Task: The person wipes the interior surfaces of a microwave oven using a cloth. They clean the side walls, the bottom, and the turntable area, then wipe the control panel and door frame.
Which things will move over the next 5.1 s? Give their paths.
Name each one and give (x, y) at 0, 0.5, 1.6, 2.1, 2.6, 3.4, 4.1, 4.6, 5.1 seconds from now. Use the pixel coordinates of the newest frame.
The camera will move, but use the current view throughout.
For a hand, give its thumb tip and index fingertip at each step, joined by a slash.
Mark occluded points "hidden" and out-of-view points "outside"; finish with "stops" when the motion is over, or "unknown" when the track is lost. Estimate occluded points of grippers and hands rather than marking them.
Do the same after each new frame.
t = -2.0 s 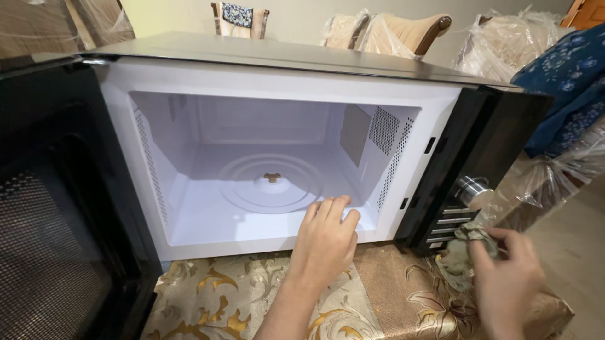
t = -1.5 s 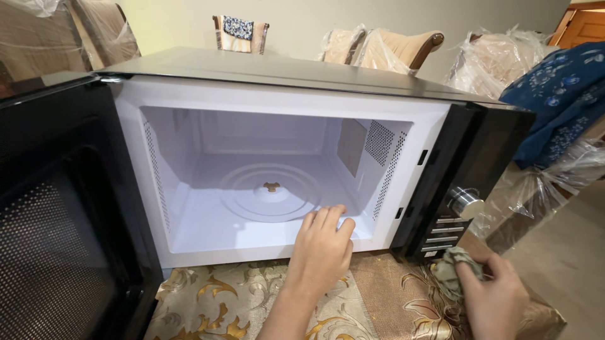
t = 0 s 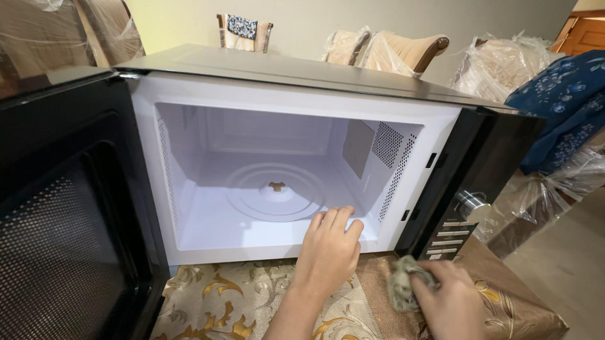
gray-green cleaning cloth: (406, 283) (400, 270) (381, 248) (322, 271) (332, 267) (347, 262) (266, 216) (167, 160) (188, 145)
left hand: (355, 240)/(355, 230) (352, 241)/(353, 231) (350, 238)/(353, 224) (306, 220)/(306, 199) (353, 210)/(357, 190) (308, 279)/(332, 279) (282, 284)/(287, 259) (268, 281)/(264, 268) (268, 276)/(262, 260)
right hand: (415, 277)/(420, 264) (406, 263)/(406, 246) (384, 250)/(390, 239) (325, 268)/(330, 255) (220, 272)/(212, 259) (354, 259)/(349, 244) (192, 278)/(180, 267) (165, 151)/(159, 131) (192, 119)/(189, 85)

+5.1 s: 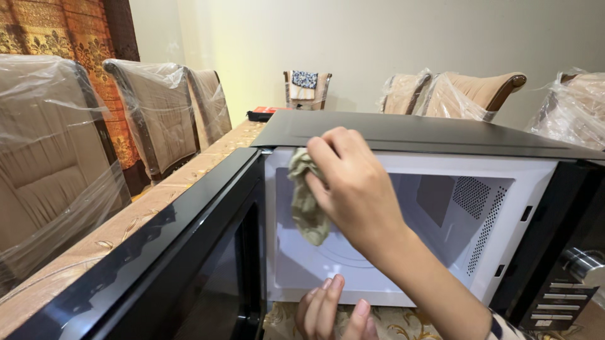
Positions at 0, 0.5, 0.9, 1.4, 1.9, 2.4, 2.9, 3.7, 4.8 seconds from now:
gray-green cleaning cloth: (308, 196) (430, 194) (520, 196) (521, 206) (503, 277) (444, 301) (354, 298) (348, 271) (348, 219)
left hand: (366, 316)/(362, 300) (364, 300)/(356, 284) (346, 287)/(336, 256) (339, 282)/(331, 255) (319, 272)/(316, 257) (319, 276)/(317, 260) (317, 275)/(319, 262) (331, 279)/(326, 258) (347, 293)/(349, 269)
right hand: (309, 174)/(313, 151) (439, 169)/(454, 160) (536, 168)/(552, 163) (536, 183)/(547, 164) (518, 264)/(516, 244) (449, 311)/(447, 295) (352, 277)/(353, 257) (363, 281)/(350, 258) (361, 219)/(354, 209)

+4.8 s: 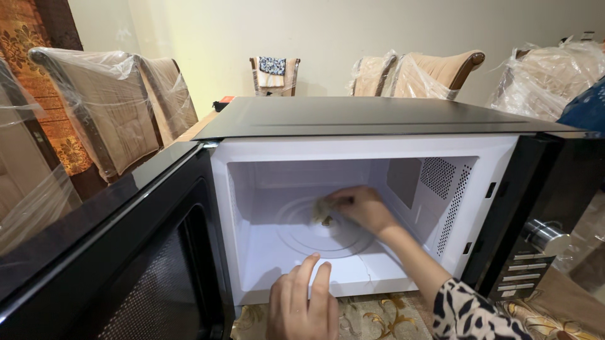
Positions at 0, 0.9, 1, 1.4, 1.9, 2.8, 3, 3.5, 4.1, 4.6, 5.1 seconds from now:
gray-green cleaning cloth: (322, 212) (355, 215) (359, 217) (357, 216) (360, 215) (391, 213) (391, 216) (394, 214) (399, 216) (367, 216) (364, 214)
left hand: (322, 290)/(323, 265) (318, 271)/(315, 250) (327, 255)/(323, 242) (328, 224)/(321, 209) (324, 222)/(323, 215) (303, 215)/(320, 214) (302, 218)/(320, 216) (302, 215)/(320, 221) (309, 217)/(320, 210) (339, 225)/(325, 219) (335, 222)/(330, 217)
right hand: (336, 210)/(328, 200) (368, 211)/(361, 208) (373, 207)/(366, 204) (371, 210)/(363, 205) (362, 210)/(359, 204) (356, 217)/(335, 218) (356, 217)/(335, 219) (351, 217)/(332, 214) (360, 209)/(341, 202) (384, 196)/(371, 188) (381, 197)/(367, 188)

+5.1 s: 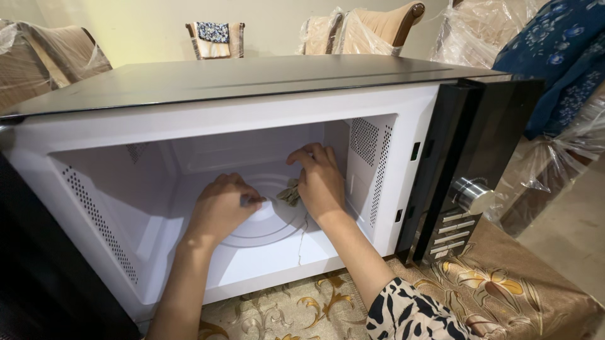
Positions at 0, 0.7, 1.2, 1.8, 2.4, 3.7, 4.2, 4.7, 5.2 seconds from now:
gray-green cleaning cloth: (291, 193) (289, 192) (283, 196) (261, 197) (261, 199) (260, 203) (254, 207) (252, 211) (248, 200)
left hand: (261, 204)/(257, 200) (260, 205)/(254, 200) (258, 206)/(252, 202) (226, 187)/(234, 176) (225, 185)/(230, 180) (223, 190)/(232, 182) (224, 191)/(234, 182) (221, 192)/(231, 184) (218, 194)/(230, 184)
right hand: (308, 171)/(292, 163) (308, 174)/(290, 165) (290, 185)/(284, 175) (267, 201)/(252, 194) (263, 202)/(250, 196) (263, 207)/(256, 201) (255, 212)/(251, 206) (254, 214)/(247, 211) (265, 200)/(245, 191)

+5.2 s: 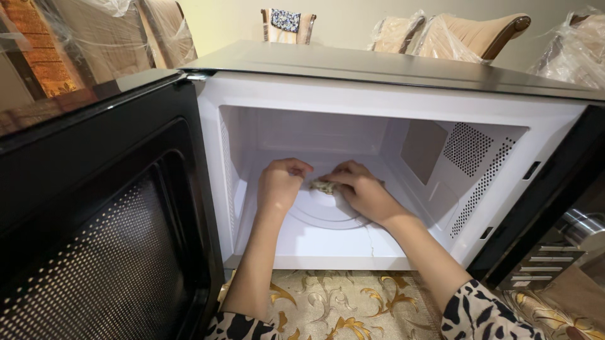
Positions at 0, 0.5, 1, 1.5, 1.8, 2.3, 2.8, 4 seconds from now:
gray-green cleaning cloth: (324, 187) (343, 196) (328, 189) (323, 188) (351, 192) (357, 204) (303, 207) (339, 215)
left hand: (298, 176)/(310, 169) (299, 175)/(310, 170) (295, 176)/(308, 170) (295, 176)/(307, 170) (295, 175)/(306, 170) (294, 177)/(305, 172) (292, 164)/(300, 161) (289, 158)/(294, 151)
right hand: (340, 191)/(323, 178) (354, 185)/(350, 190) (327, 192)/(322, 184) (320, 184)/(322, 183) (336, 180)/(336, 181) (347, 201)/(347, 198) (308, 208)/(304, 205) (368, 218)/(342, 213)

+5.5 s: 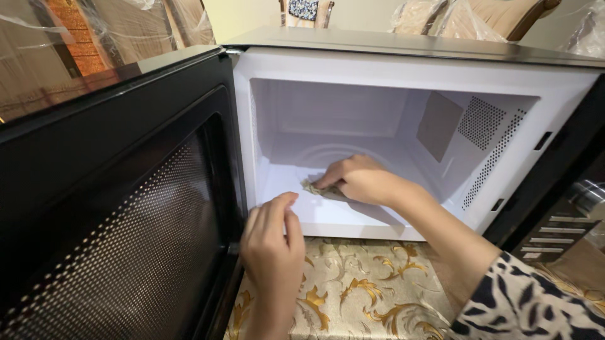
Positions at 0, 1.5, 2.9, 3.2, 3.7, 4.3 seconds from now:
gray-green cleaning cloth: (320, 188) (282, 137) (382, 152) (393, 177) (390, 196) hidden
left hand: (287, 206)/(294, 197) (302, 186)/(300, 166) (307, 185)/(307, 174) (308, 186)/(308, 177) (302, 181)/(306, 175) (298, 180)/(302, 170)
right hand: (336, 184)/(314, 185) (298, 141)/(281, 135) (396, 156)/(391, 158) (419, 189)/(408, 181) (416, 222)/(406, 219) (322, 235)/(311, 224)

